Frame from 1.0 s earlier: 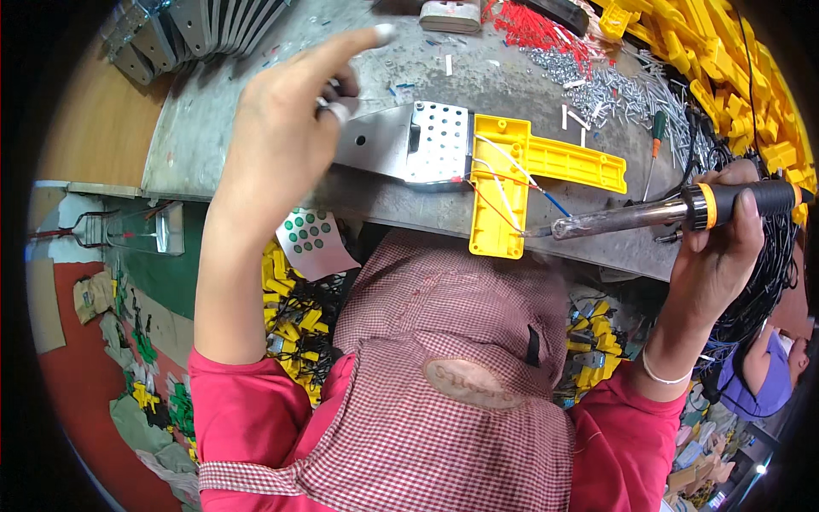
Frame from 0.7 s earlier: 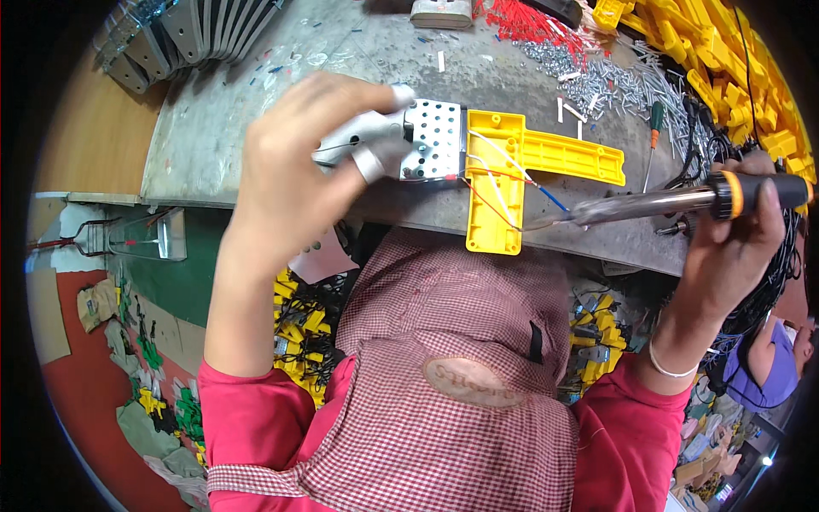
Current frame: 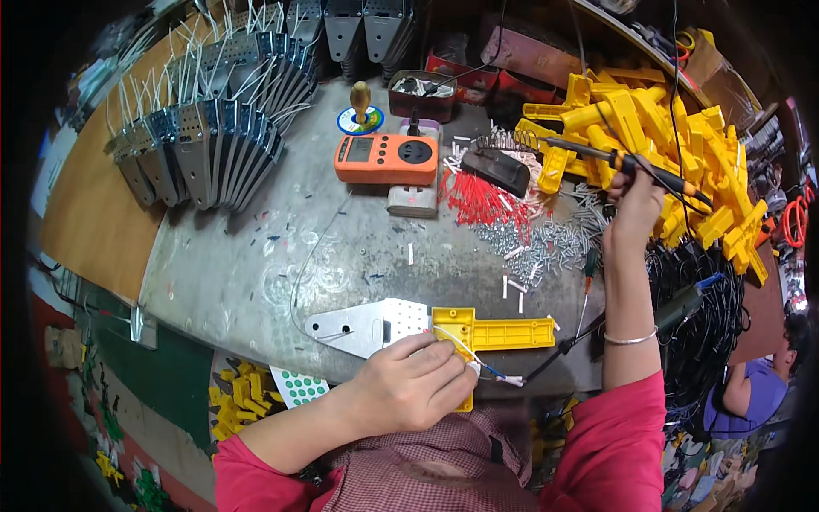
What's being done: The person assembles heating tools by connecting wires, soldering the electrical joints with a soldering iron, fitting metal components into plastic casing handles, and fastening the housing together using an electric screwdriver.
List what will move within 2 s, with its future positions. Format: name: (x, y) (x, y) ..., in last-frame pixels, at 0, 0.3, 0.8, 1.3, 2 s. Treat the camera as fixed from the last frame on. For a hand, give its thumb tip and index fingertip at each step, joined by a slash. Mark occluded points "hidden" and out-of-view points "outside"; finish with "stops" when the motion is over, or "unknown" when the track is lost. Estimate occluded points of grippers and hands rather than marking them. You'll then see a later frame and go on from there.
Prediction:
black and orange soldering iron: (618, 160) (559, 146) (577, 153) (513, 129) (469, 109)
black soldering iron stand with coil holder: (495, 168) (495, 168) (495, 168) (477, 124) (446, 125)
left hand: (456, 385)/(469, 373) (457, 378)/(473, 364) (457, 386)/(469, 371) (443, 383)/(456, 364) (439, 382)/(460, 360)
right hand: (637, 158)/(624, 161) (586, 147)/(573, 149) (596, 147)/(588, 155) (526, 154)/(522, 131) (541, 290)/(537, 265)

